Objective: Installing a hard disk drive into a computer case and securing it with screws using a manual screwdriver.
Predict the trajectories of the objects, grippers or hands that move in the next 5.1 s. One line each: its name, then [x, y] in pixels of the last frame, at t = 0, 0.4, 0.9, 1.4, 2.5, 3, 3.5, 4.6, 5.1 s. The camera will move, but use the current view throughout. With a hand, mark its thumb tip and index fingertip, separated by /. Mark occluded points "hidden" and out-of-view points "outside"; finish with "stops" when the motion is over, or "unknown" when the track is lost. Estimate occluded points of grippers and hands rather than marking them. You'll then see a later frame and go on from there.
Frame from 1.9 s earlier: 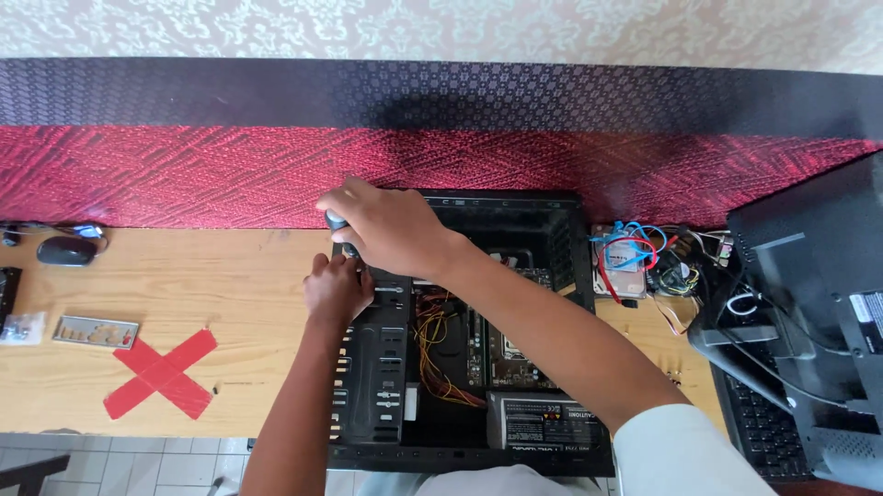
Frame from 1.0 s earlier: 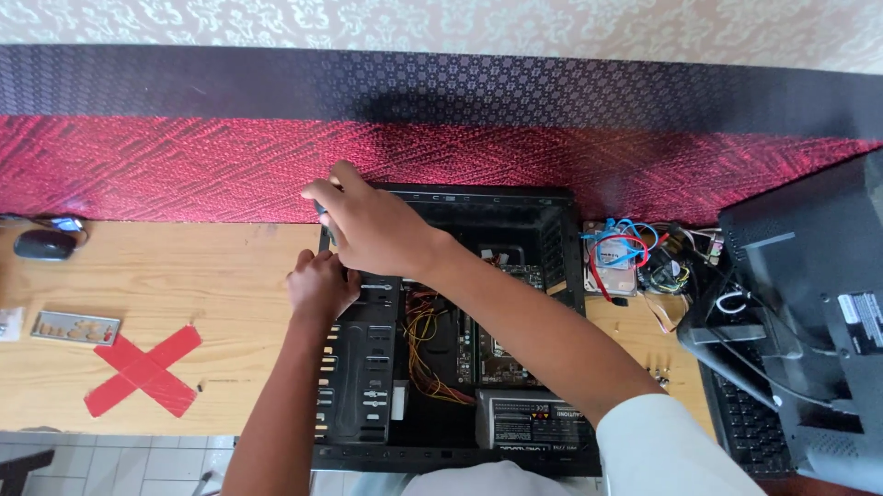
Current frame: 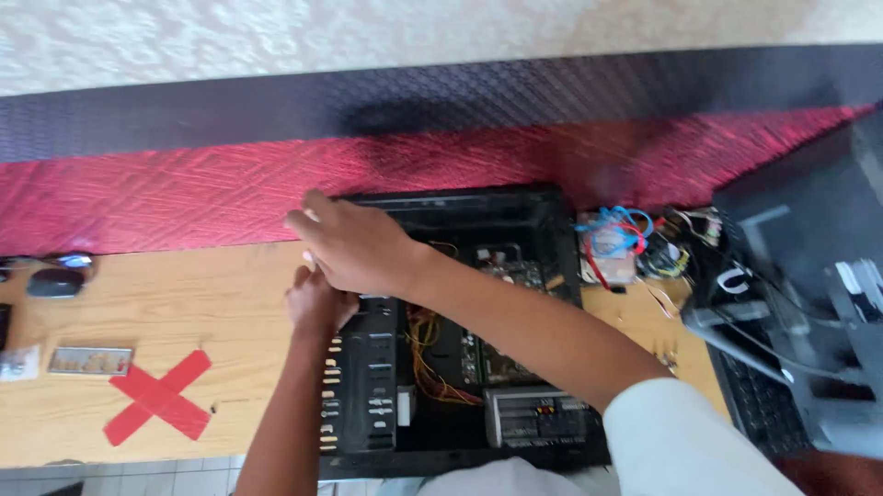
green-handled screwdriver: [315, 248] [321, 252] [334, 255] [323, 245] [324, 244] [318, 252] [320, 253] [319, 243] [310, 243]
right hand: [315, 255]/[294, 225] [318, 256]/[304, 223] [346, 258]/[311, 230] [307, 256]/[305, 222] [307, 251]/[313, 221] [318, 244]/[295, 222] [318, 241]/[291, 218] [309, 251]/[311, 221] [311, 237]/[278, 219]

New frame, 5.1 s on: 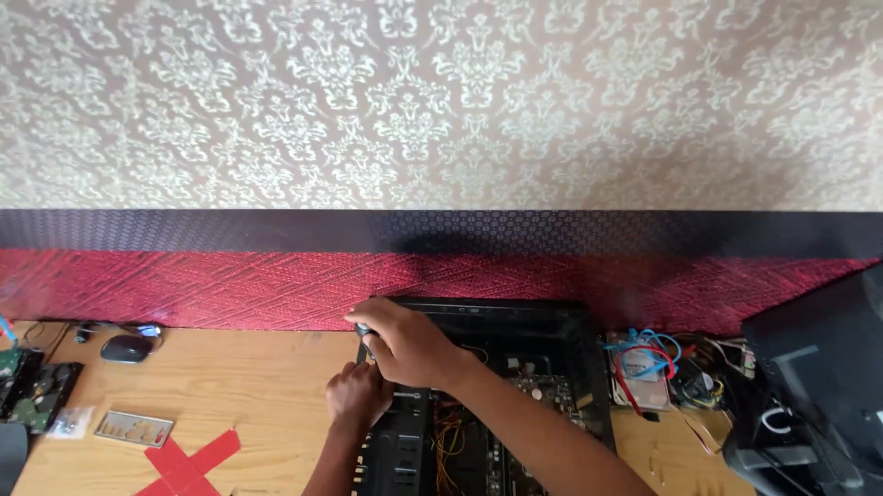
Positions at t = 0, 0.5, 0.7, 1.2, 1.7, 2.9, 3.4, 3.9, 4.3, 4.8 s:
green-handled screwdriver: [367, 339] [370, 338] [379, 339] [376, 344] [358, 374] [371, 344] [364, 359] [374, 330] [367, 342] [361, 342]
right hand: [369, 334]/[346, 316] [348, 351]/[370, 324] [368, 349]/[364, 325] [355, 354]/[371, 337] [349, 385]/[344, 363] [363, 359]/[368, 329] [368, 368]/[357, 342] [354, 339]/[381, 312] [368, 336]/[363, 320] [353, 348]/[362, 320]

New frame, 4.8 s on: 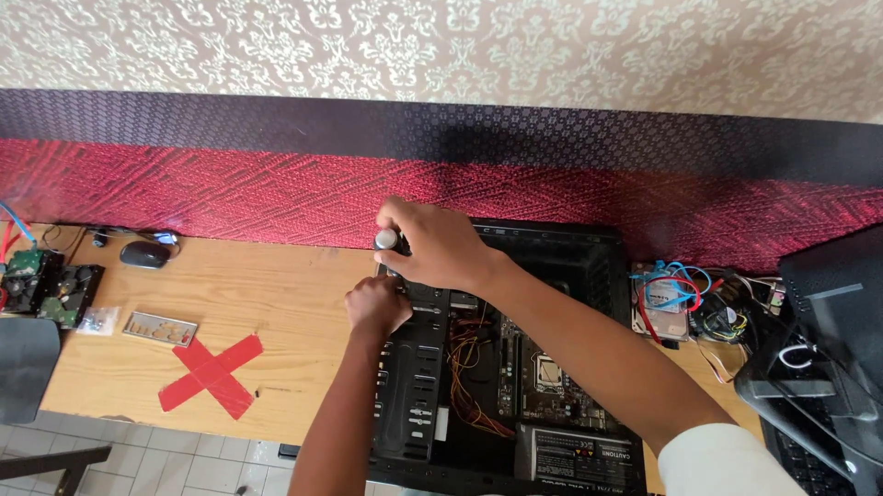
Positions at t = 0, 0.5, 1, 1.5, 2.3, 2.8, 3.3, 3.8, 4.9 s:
green-handled screwdriver: [389, 251] [396, 258] [392, 249] [394, 247] [395, 247] [392, 252] [397, 253] [406, 243] [395, 260]
right hand: [381, 257]/[390, 229] [392, 250]/[385, 238] [385, 251]/[380, 229] [383, 253]/[388, 227] [385, 254]/[386, 228] [384, 247]/[376, 225] [387, 262]/[385, 231] [391, 255]/[390, 229] [398, 254]/[379, 235]

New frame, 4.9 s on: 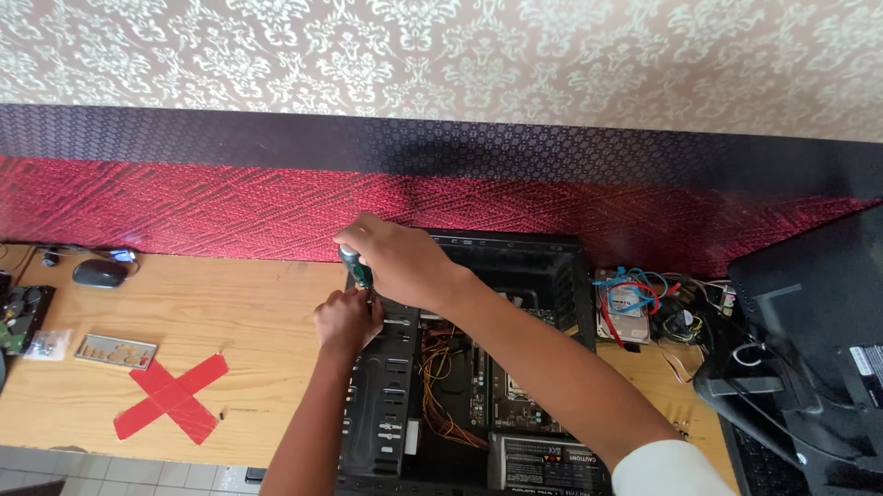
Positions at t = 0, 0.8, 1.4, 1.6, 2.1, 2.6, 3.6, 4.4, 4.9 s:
right hand: [362, 266]/[342, 247] [352, 270]/[347, 251] [358, 258]/[350, 243] [351, 264]/[354, 239] [351, 276]/[358, 246] [355, 266]/[359, 238] [344, 264]/[367, 243] [359, 270]/[354, 250] [348, 269]/[364, 243]

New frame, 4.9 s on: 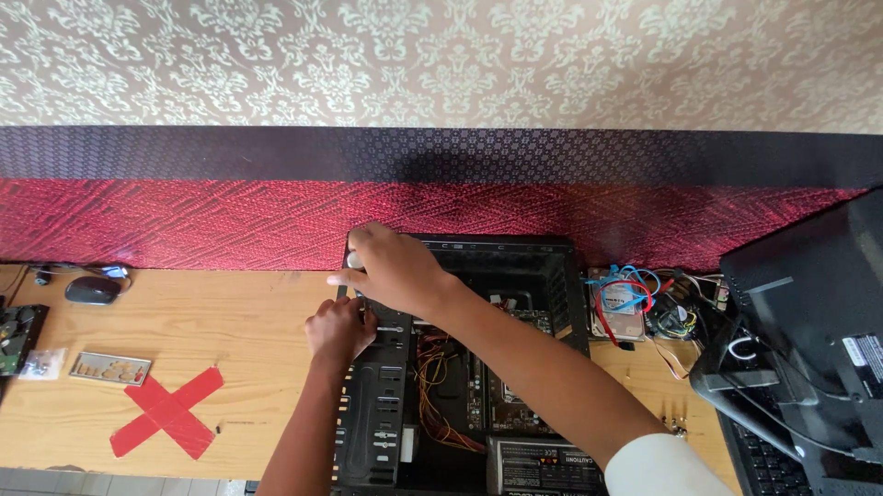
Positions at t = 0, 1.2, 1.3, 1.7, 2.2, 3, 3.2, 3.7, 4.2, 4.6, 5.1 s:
green-handled screwdriver: [357, 273] [345, 275] [342, 277] [349, 269] [428, 283] [570, 360] [602, 390] [549, 378] [494, 366] [402, 321] [398, 305]
left hand: [365, 317]/[361, 314] [365, 315]/[359, 315] [364, 316]/[357, 317] [368, 315]/[359, 315] [362, 313]/[359, 314] [363, 326]/[360, 328] [362, 326]/[359, 330] [342, 328]/[348, 306] [355, 340]/[358, 337] [360, 343]/[355, 326] [367, 325]/[362, 315]
right hand: [336, 280]/[352, 252] [346, 277]/[322, 247] [339, 285]/[323, 253] [332, 276]/[343, 247] [485, 272]/[486, 241] [605, 403]/[568, 361] [598, 406]/[593, 376] [704, 430]/[697, 451] [516, 401]/[511, 370] [429, 329]/[422, 317] [422, 313]/[414, 300]

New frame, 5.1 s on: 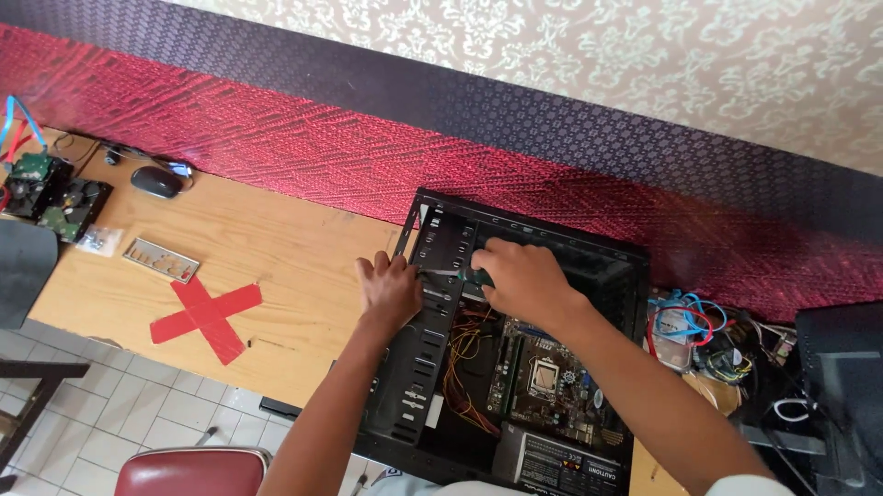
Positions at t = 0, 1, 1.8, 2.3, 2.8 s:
green-handled screwdriver: [464, 274] [421, 233] [431, 237] [560, 400] outside
left hand: [417, 283]/[414, 273] [422, 276]/[413, 273] [418, 275]/[412, 270] [421, 265]/[410, 274] [400, 281]/[394, 290]
right hand: [487, 288]/[480, 273] [398, 233]/[418, 208] [423, 241]/[445, 223] outside outside

